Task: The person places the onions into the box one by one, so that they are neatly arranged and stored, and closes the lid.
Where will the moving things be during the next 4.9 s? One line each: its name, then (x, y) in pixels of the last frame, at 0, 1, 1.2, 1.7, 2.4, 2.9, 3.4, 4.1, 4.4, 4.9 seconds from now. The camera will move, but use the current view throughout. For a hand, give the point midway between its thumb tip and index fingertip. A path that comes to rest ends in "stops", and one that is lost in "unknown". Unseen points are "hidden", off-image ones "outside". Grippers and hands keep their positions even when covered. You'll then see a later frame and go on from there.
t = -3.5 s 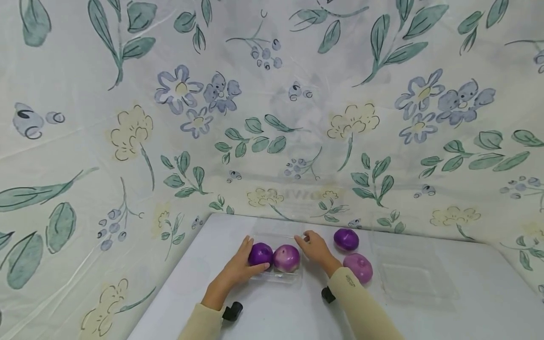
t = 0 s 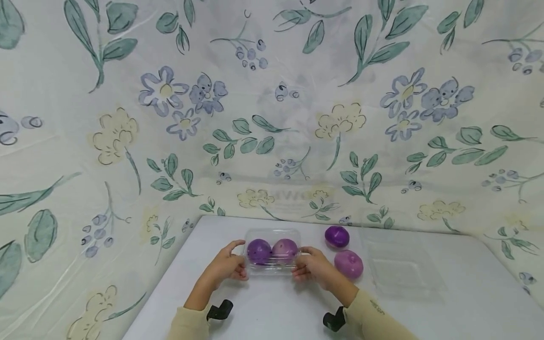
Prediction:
left hand: (232, 249) (228, 245) (220, 240) (222, 238) (217, 236) (218, 234) (238, 227) (284, 232) (309, 237) (334, 241)
right hand: (282, 254) (286, 254) (291, 250) (337, 238) (382, 244) (391, 253) (399, 260) stops

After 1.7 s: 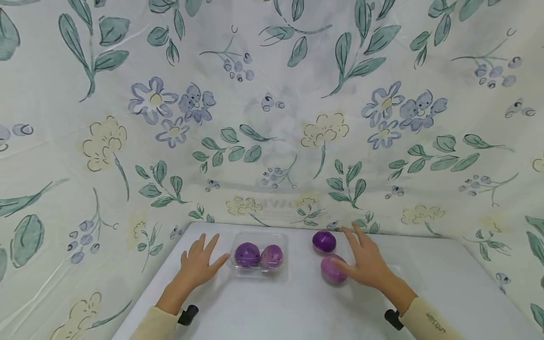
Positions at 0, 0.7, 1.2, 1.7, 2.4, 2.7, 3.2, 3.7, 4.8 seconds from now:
left hand: (210, 244) (205, 241) (206, 239) (226, 233) (271, 237) (295, 242) (320, 245) (334, 258) (331, 265)
right hand: (322, 242) (366, 248) (375, 256) (383, 263) stops

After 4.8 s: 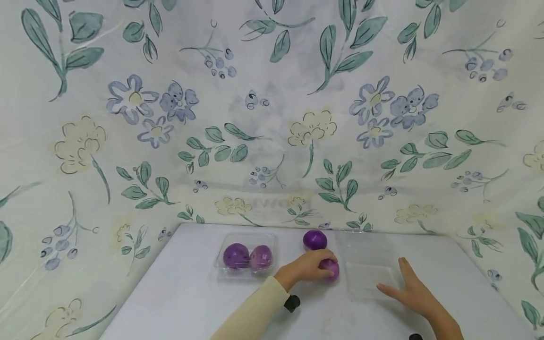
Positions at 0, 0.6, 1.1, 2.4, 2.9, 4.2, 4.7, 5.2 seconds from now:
light purple onion: (328, 269) (328, 268) (326, 266) (364, 264) (371, 269) (386, 274) stops
left hand: (320, 267) (320, 269) (319, 267) (358, 265) (365, 269) (379, 273) stops

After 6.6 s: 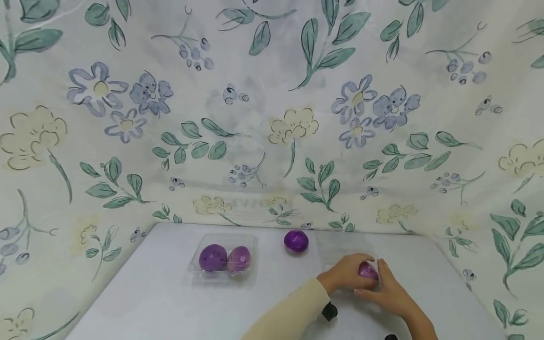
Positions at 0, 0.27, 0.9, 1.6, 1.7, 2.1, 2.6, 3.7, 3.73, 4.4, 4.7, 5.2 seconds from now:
dark purple onion: (296, 242) (296, 242) (296, 242) (296, 242) (296, 242) (301, 242) (305, 248) (306, 249) stops
left hand: (359, 269) (357, 258) (325, 232) (304, 229) (301, 230) (296, 237) (299, 247) (300, 251) (300, 251) (298, 249) (299, 250) (301, 254)

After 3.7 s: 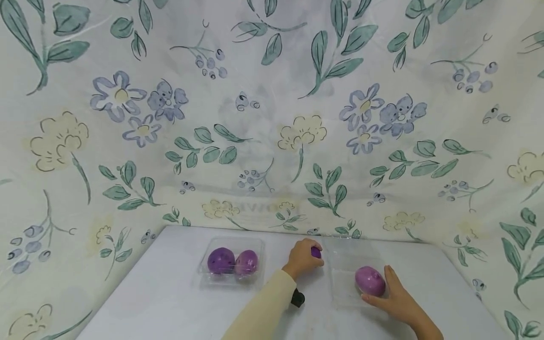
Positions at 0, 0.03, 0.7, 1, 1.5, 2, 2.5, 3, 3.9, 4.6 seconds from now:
dark purple onion: (313, 253) (313, 253) (311, 253) (311, 254) (313, 257) (315, 256) (322, 245) (344, 262) (349, 274) (353, 277)
left hand: (307, 255) (307, 255) (305, 253) (306, 254) (308, 258) (308, 257) (316, 245) (339, 263) (344, 276) (347, 281)

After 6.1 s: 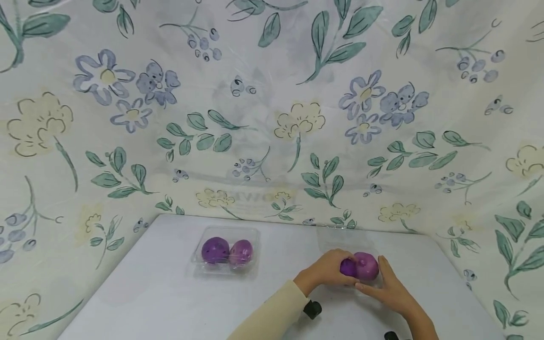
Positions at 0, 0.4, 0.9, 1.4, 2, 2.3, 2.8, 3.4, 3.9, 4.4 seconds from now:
clear plastic clamshell box: (351, 262) (351, 262) (348, 261) (345, 259) (339, 260) (338, 259) (337, 257) (341, 263) stops
dark purple onion: (347, 269) (345, 270) (343, 273) (329, 273) stops
left hand: (343, 270) (341, 265) (337, 266) (320, 246) (299, 243) (297, 242) (299, 241) (300, 253) (300, 254) (300, 264)

